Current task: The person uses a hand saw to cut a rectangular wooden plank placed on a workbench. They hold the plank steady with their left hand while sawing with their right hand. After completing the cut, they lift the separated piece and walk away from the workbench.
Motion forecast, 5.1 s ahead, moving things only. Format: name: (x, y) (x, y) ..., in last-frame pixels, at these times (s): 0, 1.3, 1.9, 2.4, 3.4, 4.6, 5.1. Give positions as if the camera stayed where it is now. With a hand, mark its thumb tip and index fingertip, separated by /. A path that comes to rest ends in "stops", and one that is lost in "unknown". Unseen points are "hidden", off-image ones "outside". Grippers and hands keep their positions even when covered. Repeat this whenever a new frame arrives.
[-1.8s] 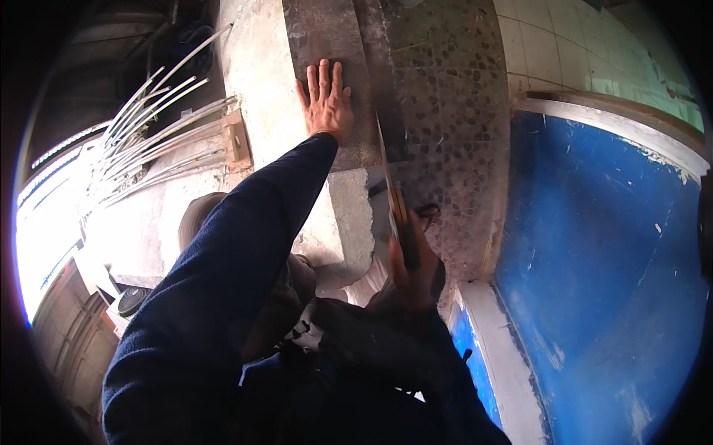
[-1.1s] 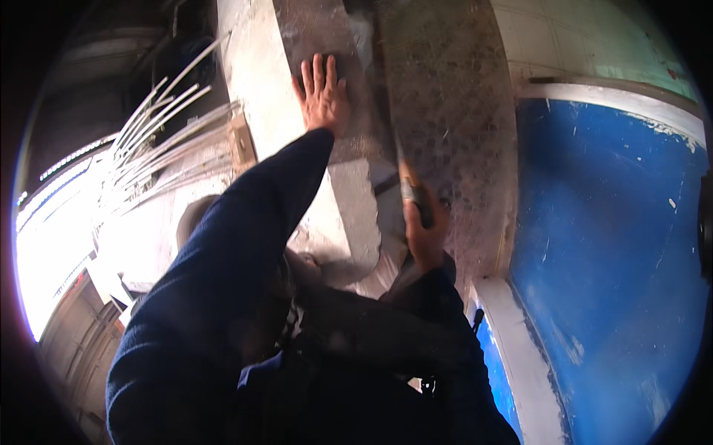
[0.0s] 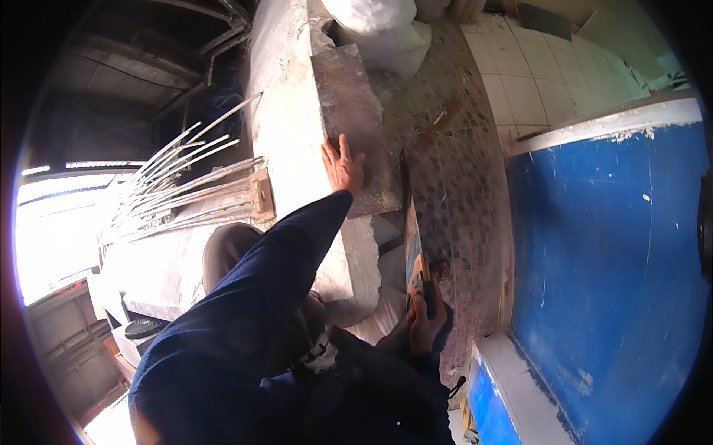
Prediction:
hand saw with orange and black handle: (414, 243) (384, 136) (367, 96) (357, 89) (398, 100) (383, 83) (363, 82)
dark brown rectangular wooden plank: (356, 128) (370, 144) (369, 146) (369, 146) (369, 146) (365, 131) (354, 122)
left hand: (362, 156)/(340, 135) (347, 114)/(340, 96) (345, 116)/(341, 98) (346, 117)/(341, 98) (345, 114)/(340, 95) (345, 150)/(337, 103) (347, 148)/(342, 98)
right hand: (419, 297)/(430, 277) (397, 208)/(414, 184) (377, 141)/(391, 123) (368, 136)/(383, 113) (417, 149)/(428, 131) (394, 140)/(410, 115) (368, 130)/(386, 108)

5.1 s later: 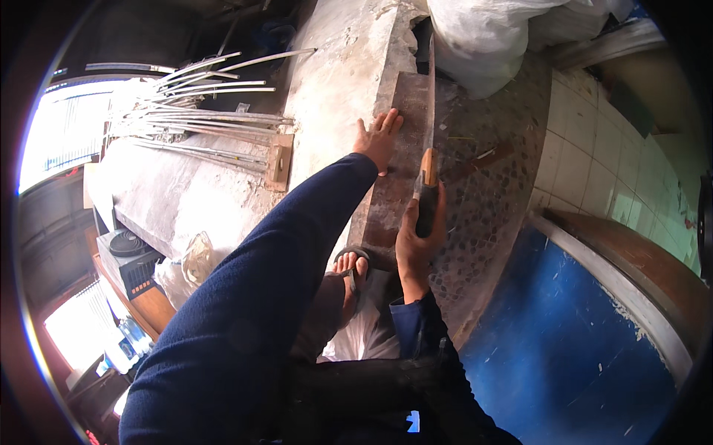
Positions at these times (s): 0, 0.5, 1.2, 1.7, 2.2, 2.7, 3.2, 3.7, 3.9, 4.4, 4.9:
hand saw with orange and black handle: (430, 139) (427, 134) (431, 110) (434, 123) (436, 131) (433, 122) (449, 93) (445, 85) (433, 146) (424, 146) (428, 133)
left hand: (382, 172)/(399, 116) (380, 173)/(396, 117) (374, 168)/(392, 115) (376, 169)/(395, 117) (375, 167)/(394, 118) (375, 172)/(392, 116) (388, 172)/(409, 113) (388, 171)/(408, 109) (380, 174)/(396, 110) (374, 174)/(398, 123) (375, 229)/(385, 183)
right hand: (410, 201)/(440, 182) (412, 195)/(437, 176) (419, 161)/(443, 141) (422, 179)/(444, 158) (423, 189)/(445, 168) (422, 179)/(445, 159) (440, 134)/(458, 123) (446, 123)/(455, 111) (426, 211)/(445, 192) (416, 212)/(435, 188) (431, 174)/(442, 152)

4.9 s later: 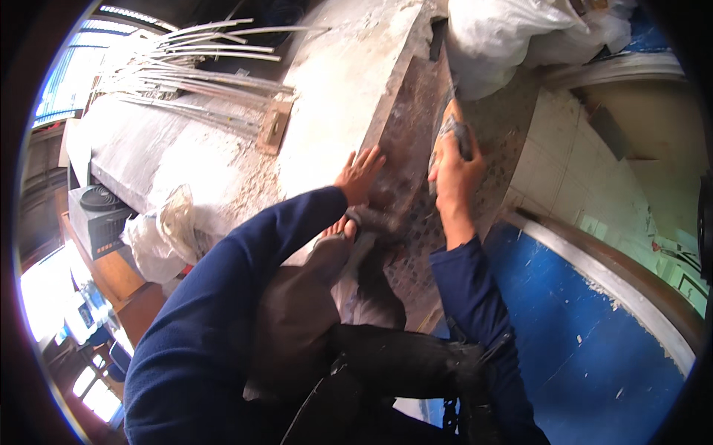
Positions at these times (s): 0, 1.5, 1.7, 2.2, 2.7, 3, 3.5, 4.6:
hand saw with orange and black handle: (447, 102) (445, 110) (404, 112) (508, 157) (502, 240) (503, 247) (507, 257) (484, 263)
dark brown rectangular wooden plank: (408, 142) (408, 142) (417, 140) (411, 148) (385, 139) (369, 104) (182, 142) (349, 80)
left hand: (366, 197)/(384, 153) (400, 149)/(391, 111) (385, 139)/(369, 119) (420, 194)/(388, 147) (404, 175)/(377, 145) (377, 110)/(364, 107) (229, 157)/(213, 136) (331, 81)/(322, 76)
right hand: (447, 133)/(453, 122) (429, 157)/(447, 140) (414, 172)/(433, 146) (507, 247)/(511, 227) (501, 304)/(514, 285) (506, 303)/(515, 287) (482, 226)/(489, 198) (484, 303)/(484, 292)

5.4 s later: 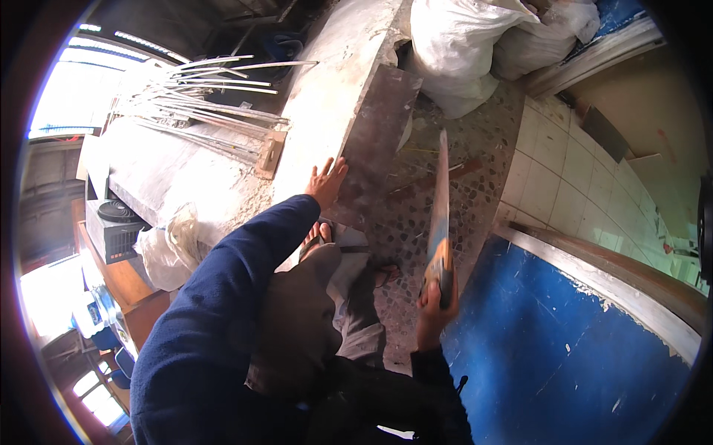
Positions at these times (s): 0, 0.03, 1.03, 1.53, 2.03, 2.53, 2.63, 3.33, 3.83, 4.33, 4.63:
hand saw with orange and black handle: (440, 222) (435, 212) (395, 164) (409, 126) (386, 107) (382, 96) (384, 104) (384, 84) (347, 86) (388, 72) (394, 74)
dark brown rectangular wooden plank: (373, 147) (370, 146) (372, 147) (378, 143) (366, 126) stops
left hand: (332, 194)/(345, 165) (328, 193)/(340, 164) (338, 203)/(345, 174) (350, 178)/(357, 157) (354, 148)/(353, 139) (392, 163)/(377, 132) (392, 174)/(372, 138) (342, 169)/(355, 122) (361, 151)/(358, 129) (364, 158)/(361, 122) (354, 177)/(367, 125)
right hand: (437, 284)/(445, 268) (433, 274)/(442, 257) (390, 221)/(405, 201) (396, 176)/(416, 162) (372, 147)/(394, 137) (371, 138)/(394, 129) (371, 147)/(395, 136) (372, 120)/(391, 112) (341, 126)/(367, 110) (394, 93)/(397, 88) (394, 102)/(404, 94)

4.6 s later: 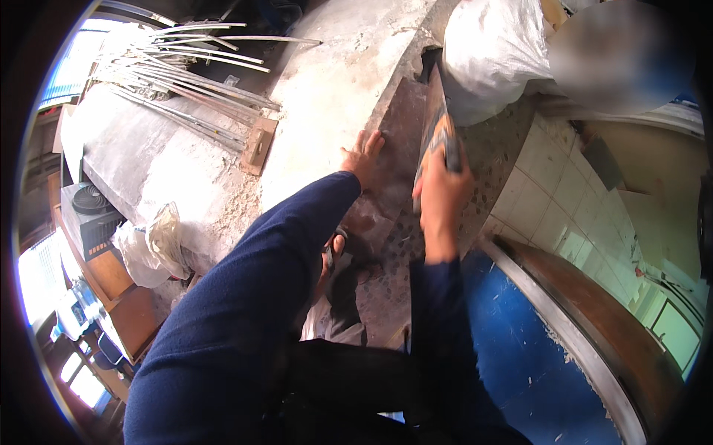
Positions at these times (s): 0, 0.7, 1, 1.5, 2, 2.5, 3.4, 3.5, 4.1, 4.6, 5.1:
hand saw with orange and black handle: (438, 120) (424, 165) (430, 163) (424, 161) (425, 164) (431, 128) (451, 110) (446, 115) (423, 155) (439, 119) (393, 135)
left hand: (359, 195)/(380, 140) (378, 178)/(375, 140) (383, 175)/(379, 139) (360, 180)/(371, 144) (346, 191)/(373, 134) (349, 189)/(379, 140) (358, 186)/(383, 138) (354, 189)/(380, 145) (352, 186)/(376, 135) (352, 192)/(376, 134) (347, 179)/(366, 128)
right hand: (434, 160)/(442, 145) (418, 214)/(436, 191) (406, 208)/(431, 185) (415, 199)/(429, 176) (415, 196)/(431, 176) (421, 169)/(435, 155) (441, 140)/(445, 129) (436, 141)/(441, 130) (420, 191)/(436, 171) (418, 159)/(432, 148) (377, 183)/(394, 158)

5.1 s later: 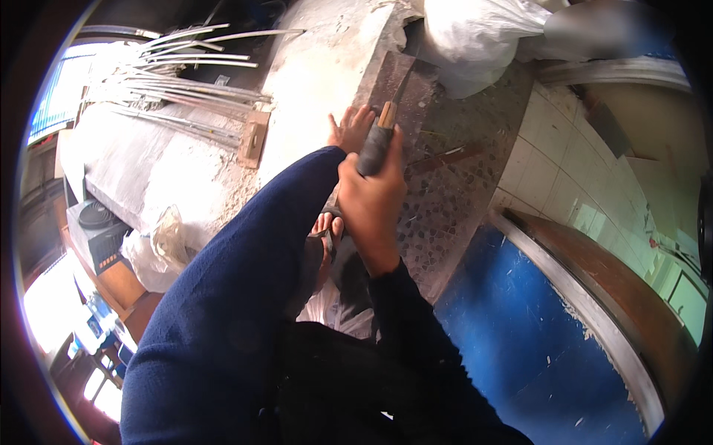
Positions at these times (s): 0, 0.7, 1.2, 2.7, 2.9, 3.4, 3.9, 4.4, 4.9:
hand saw with orange and black handle: (391, 109) (426, 122) (443, 88) (415, 146) (450, 89) (439, 88) (418, 127) (430, 160) (427, 123)
left hand: (357, 164)/(372, 110) (370, 165)/(384, 116) (385, 155)/(388, 122) (364, 160)/(372, 112) (383, 167)/(392, 118) (372, 163)/(391, 118) (357, 172)/(378, 117) (366, 171)/(386, 117) (361, 171)/(383, 113)
right hand: (377, 159)/(394, 132) (429, 165)/(441, 146) (427, 122)/(439, 106) (406, 181)/(427, 157) (435, 126)/(446, 112) (423, 130)/(437, 117) (409, 173)/(430, 148) (403, 204)/(430, 176) (425, 158)/(438, 142)

